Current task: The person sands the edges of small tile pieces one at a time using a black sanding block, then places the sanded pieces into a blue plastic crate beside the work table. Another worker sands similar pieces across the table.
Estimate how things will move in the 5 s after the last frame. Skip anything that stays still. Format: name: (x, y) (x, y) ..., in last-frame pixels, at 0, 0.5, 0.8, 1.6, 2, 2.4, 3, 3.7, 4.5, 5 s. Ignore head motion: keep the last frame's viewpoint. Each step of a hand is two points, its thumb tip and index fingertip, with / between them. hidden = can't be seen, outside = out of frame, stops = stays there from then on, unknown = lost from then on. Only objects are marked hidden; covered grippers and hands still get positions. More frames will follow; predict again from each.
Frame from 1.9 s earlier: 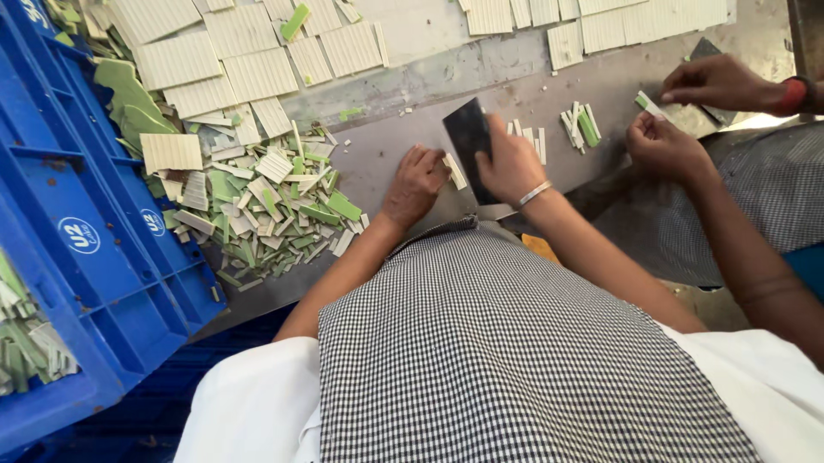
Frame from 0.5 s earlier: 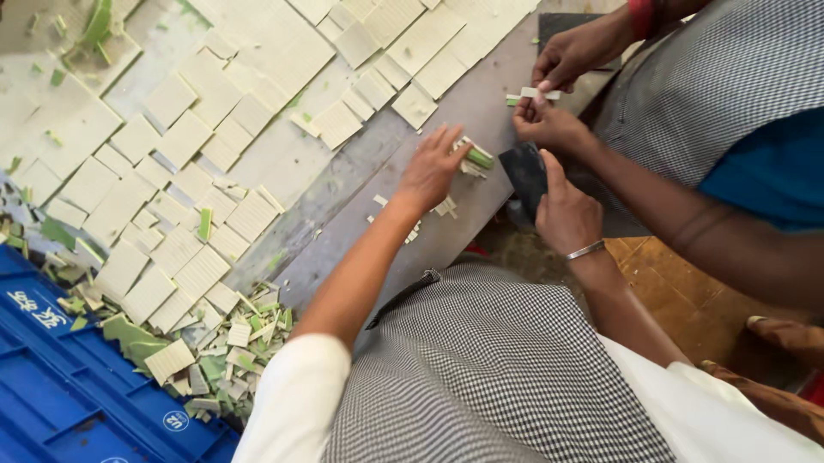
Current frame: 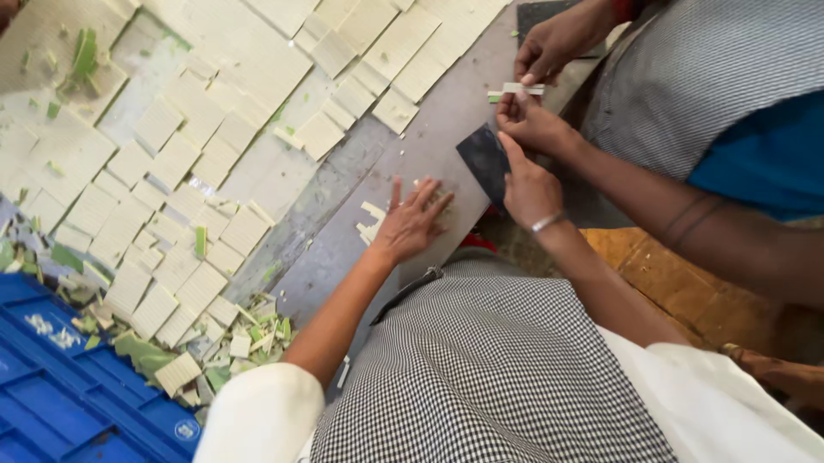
black rectangular scraper plate: (485, 161) (422, 200) (384, 221) (405, 237) (394, 234) (402, 204) (422, 176) (410, 201) (436, 179) (454, 171)
bunch of green and white strips: (434, 208) (407, 216) (377, 237) (355, 267) (385, 270) (399, 266) (221, 341) outside stops
square green and cream ribbed tile: (395, 111) (395, 111) (395, 111) (395, 111) (395, 111) (395, 111) (395, 111) (395, 111) (395, 111) (323, 125)
left hand: (443, 229)/(448, 194) (385, 236)/(358, 217) (353, 226)/(354, 215) (324, 245)/(348, 222) (350, 243)/(380, 232) (390, 237)/(407, 227) (219, 309)/(206, 274) (136, 448)/(123, 458) (168, 311)/(105, 263) (352, 140)/(326, 84)
right hand: (508, 179)/(508, 134) (438, 201)/(429, 164) (395, 231)/(375, 193) (364, 219)/(357, 206) (379, 233)/(364, 216) (388, 242)/(375, 241) (446, 194)/(450, 160) (419, 198)/(413, 177) (444, 193)/(453, 170) (494, 86)/(505, 70)

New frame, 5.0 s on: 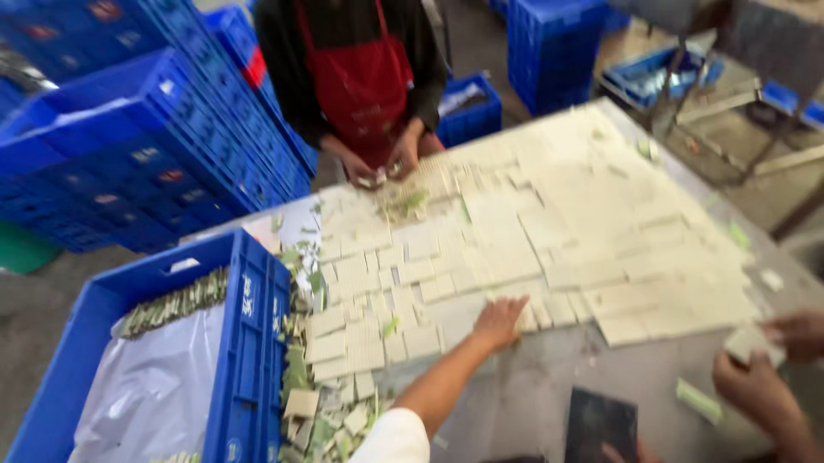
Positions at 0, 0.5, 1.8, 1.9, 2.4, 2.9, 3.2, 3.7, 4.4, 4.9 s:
black rectangular scraper plate: (601, 427) (581, 424) (600, 404) (598, 402) (598, 401) (598, 403) (600, 406) (611, 412) (589, 408) (467, 401)
square green and cream ribbed tile: (519, 316) (481, 260) (262, 107) (261, 109) (265, 161) (260, 170) (273, 296) (376, 348) (355, 336) (346, 355)
left hand: (525, 338)/(532, 291) (463, 265)/(476, 247) (292, 98)/(279, 66) (292, 112)/(294, 82) (301, 154)/(302, 151) (298, 158)/(281, 149) (266, 287)/(288, 260) (366, 344)/(405, 327) (353, 327)/(392, 308) (362, 357)/(375, 332)
right hand: (683, 382)/(699, 376) (667, 388)/(679, 384) (592, 402)/(616, 405) (591, 402)/(617, 405) (591, 403)/(613, 408) (591, 404)/(613, 411) (595, 408)/(618, 410) (604, 418)/(622, 419) (572, 395)/(590, 393) (474, 404)/(476, 384)

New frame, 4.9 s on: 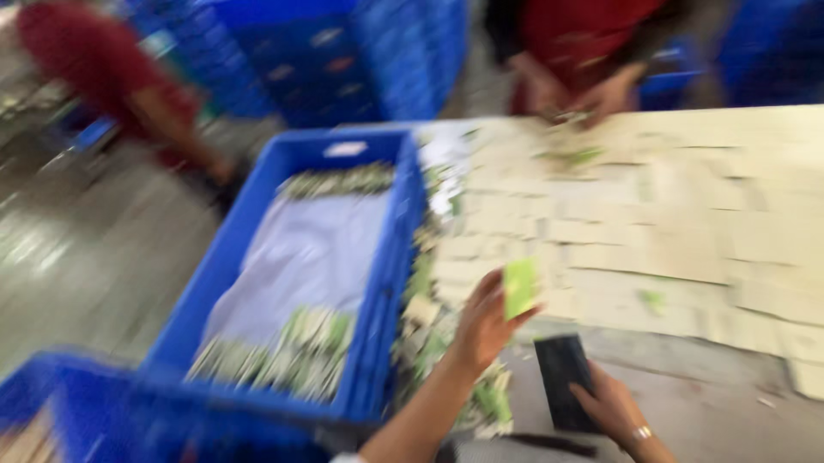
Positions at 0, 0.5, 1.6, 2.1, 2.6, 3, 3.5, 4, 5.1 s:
black rectangular scraper plate: (566, 381) (730, 454) (664, 454) (646, 445) outside (659, 460) (646, 449) (662, 452) (648, 457)
square green and cream ribbed tile: (519, 288) (612, 407) (621, 439) (622, 440) (625, 448) (624, 449) (624, 449) (627, 449) (620, 451)
left hand: (504, 295)/(520, 277) (613, 433)/(624, 388) outside/(622, 425) outside/(622, 429) outside/(628, 437) outside/(626, 438) outside/(624, 442) outside/(623, 447) outside/(622, 449)
right hand: (574, 386)/(581, 369) (727, 461)/(749, 453) outside/(695, 421) outside/(667, 421) outside/(723, 434) outside/(694, 429) outside/(668, 429) outside/(697, 420) outside/(678, 435)

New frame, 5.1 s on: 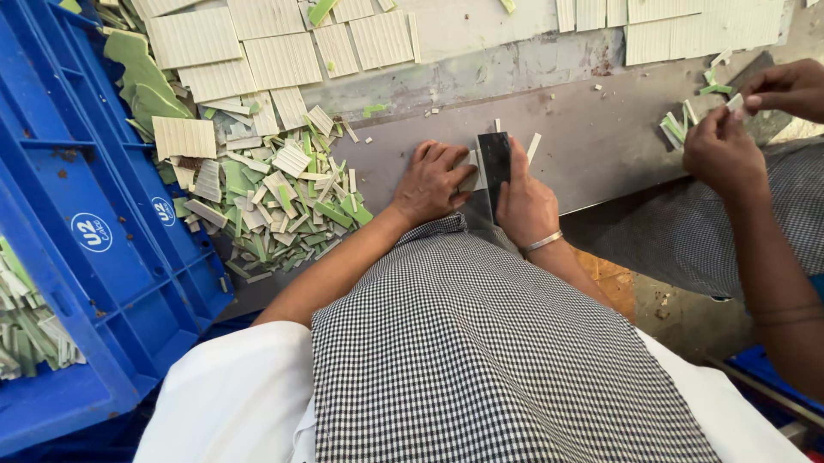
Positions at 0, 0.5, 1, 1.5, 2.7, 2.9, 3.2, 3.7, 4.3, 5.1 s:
black rectangular scraper plate: (494, 167) (531, 112) (487, 162) (477, 158) (471, 151) (481, 124) (486, 152) (470, 155) stops
left hand: (466, 197)/(472, 169) (466, 195)/(471, 166) (465, 194)/(473, 160) (464, 194)/(470, 165) (461, 193)/(467, 161) (463, 191)/(465, 162) (462, 188)/(462, 165) (460, 189)/(464, 163) (460, 188)/(461, 167) (447, 180)/(450, 169)
right hand: (505, 186)/(519, 136) (535, 126)/(552, 75) (498, 179)/(513, 128) (491, 182)/(496, 134) (478, 174)/(486, 126) (495, 139)/(505, 90) (499, 170)/(516, 119) (483, 178)/(491, 130) (485, 175)/(497, 125) (488, 173)/(505, 123)

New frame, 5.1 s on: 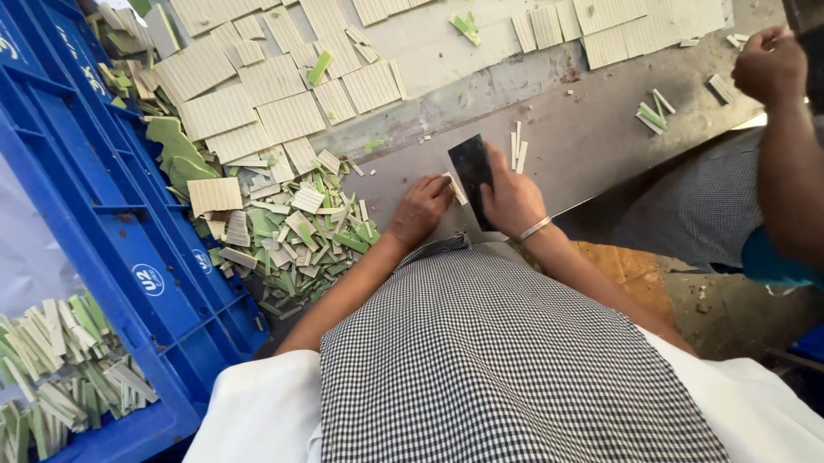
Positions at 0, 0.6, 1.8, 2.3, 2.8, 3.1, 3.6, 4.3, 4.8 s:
black rectangular scraper plate: (472, 176) (441, 207) (588, 191) (564, 160) (527, 187) (510, 195) (504, 178) (498, 184) (489, 146)
small bunch of cream and green strips: (518, 148) (518, 148) (553, 145) stops
cream ribbed tile piece: (371, 86) (371, 86) (371, 86) (364, 82) (438, 135) (474, 178) (483, 185) stops
left hand: (450, 201)/(451, 191) (443, 212)/(447, 195) (507, 161)/(517, 125) (350, 111)/(339, 47) (417, 161)/(420, 116) (462, 206)/(464, 180) (475, 212)/(478, 184) stops
right hand: (486, 188)/(493, 140) (456, 207)/(444, 165) (590, 196)/(621, 162) (569, 167)/(587, 127) (532, 194)/(552, 153) (520, 218)/(534, 180) (516, 204)/(530, 153) (512, 212)/(516, 164) (507, 173)/(509, 125)

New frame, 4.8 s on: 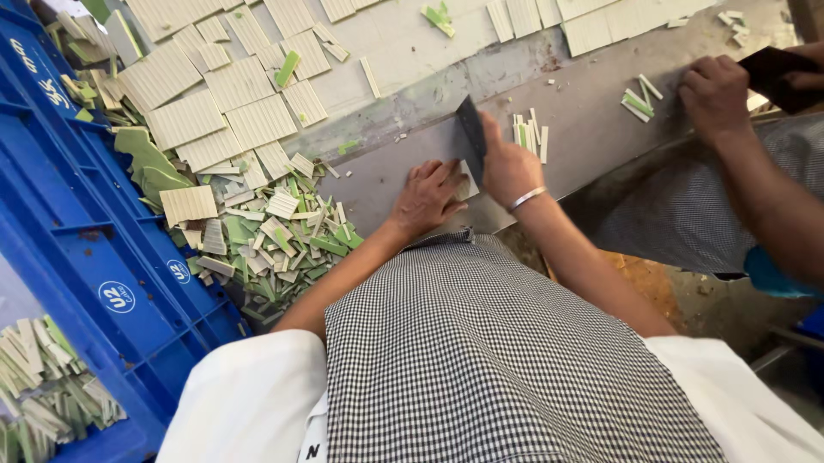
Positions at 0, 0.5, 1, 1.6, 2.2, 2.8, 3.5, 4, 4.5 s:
black rectangular scraper plate: (471, 139) (478, 167) (476, 175) (485, 154) (476, 171) (480, 147) (474, 173) (464, 167) (466, 166)
right hand: (491, 165)/(491, 116) (494, 193)/(500, 144) (490, 200)/(493, 153) (500, 170)/(510, 141) (492, 191)/(496, 140) (490, 163)/(495, 117) (488, 192)/(490, 148) (483, 178)/(482, 137) (481, 183)/(485, 139)

